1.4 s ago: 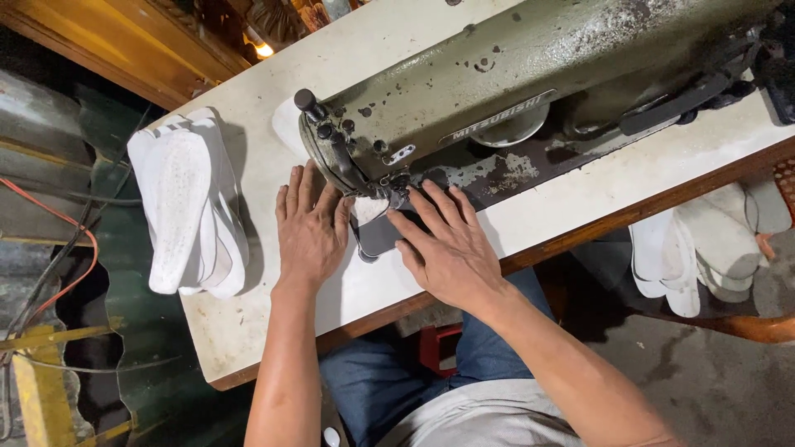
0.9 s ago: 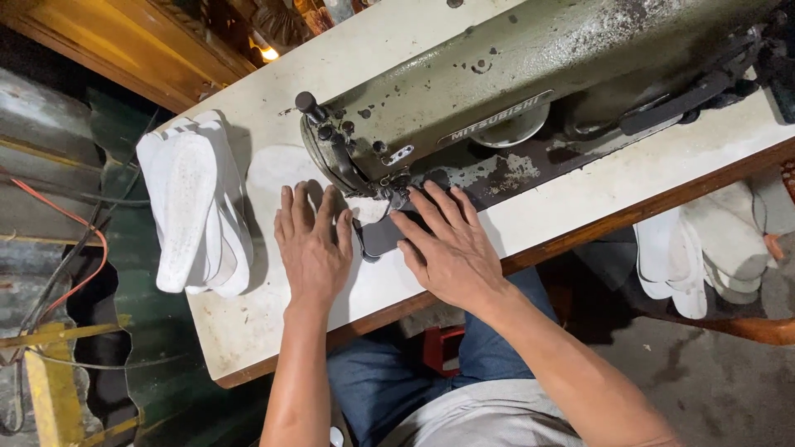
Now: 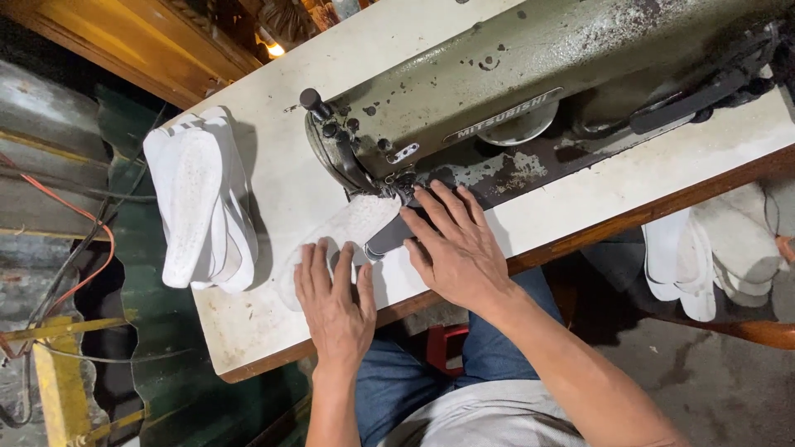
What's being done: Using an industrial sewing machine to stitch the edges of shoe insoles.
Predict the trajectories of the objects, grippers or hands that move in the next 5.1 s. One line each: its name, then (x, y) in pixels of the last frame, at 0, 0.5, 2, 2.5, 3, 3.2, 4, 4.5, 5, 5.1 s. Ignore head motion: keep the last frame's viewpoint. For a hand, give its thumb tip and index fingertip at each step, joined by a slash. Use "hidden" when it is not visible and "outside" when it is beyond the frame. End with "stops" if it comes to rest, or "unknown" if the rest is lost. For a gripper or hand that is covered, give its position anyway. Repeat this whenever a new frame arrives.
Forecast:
white shoe insole: (338, 242) (350, 249) (406, 254) (397, 246) (395, 241) (394, 234) (387, 227) (383, 218) (380, 213) (379, 212)
left hand: (368, 267)/(351, 246) (375, 301)/(352, 274) (438, 323)/(415, 280) (428, 313)/(403, 262) (420, 310)/(397, 253) (422, 303)/(396, 244) (414, 295)/(391, 242) (407, 285)/(388, 242) (398, 281)/(386, 239) (397, 279)/(385, 238)
right hand: (407, 243)/(403, 215) (408, 242)/(402, 207) (472, 262)/(447, 251) outside/(628, 446) (446, 265)/(422, 258) (430, 226)/(421, 206) (425, 242)/(422, 225) (425, 240)/(419, 220) (413, 271)/(411, 213) (413, 275)/(411, 213)

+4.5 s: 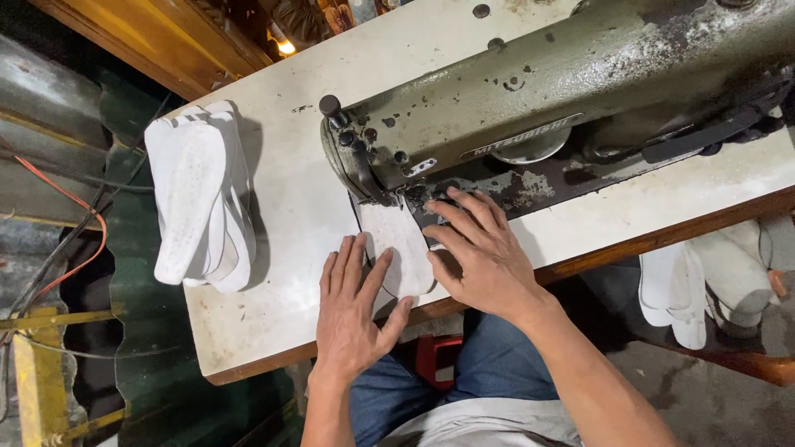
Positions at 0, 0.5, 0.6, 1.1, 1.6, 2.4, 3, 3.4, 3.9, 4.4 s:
white shoe insole: (389, 227) (386, 223) (385, 221) (387, 218) (386, 214) (385, 213) (382, 211) (381, 210) (383, 212) (395, 205)
left hand: (408, 297)/(391, 252) (399, 292)/(389, 249) (398, 291)/(388, 248) (403, 290)/(387, 248) (404, 289)/(388, 247) (408, 291)/(385, 248) (407, 290)/(386, 246) (406, 289)/(385, 246) (383, 278)/(368, 242) (386, 248)/(374, 217)
right hand: (430, 253)/(424, 232) (416, 284)/(417, 224) (415, 288)/(416, 224) (415, 283)/(416, 222) (414, 276)/(419, 220) (414, 263)/(419, 217) (404, 253)/(415, 212) (407, 254)/(415, 217) (410, 252)/(417, 226) (488, 325)/(496, 295)

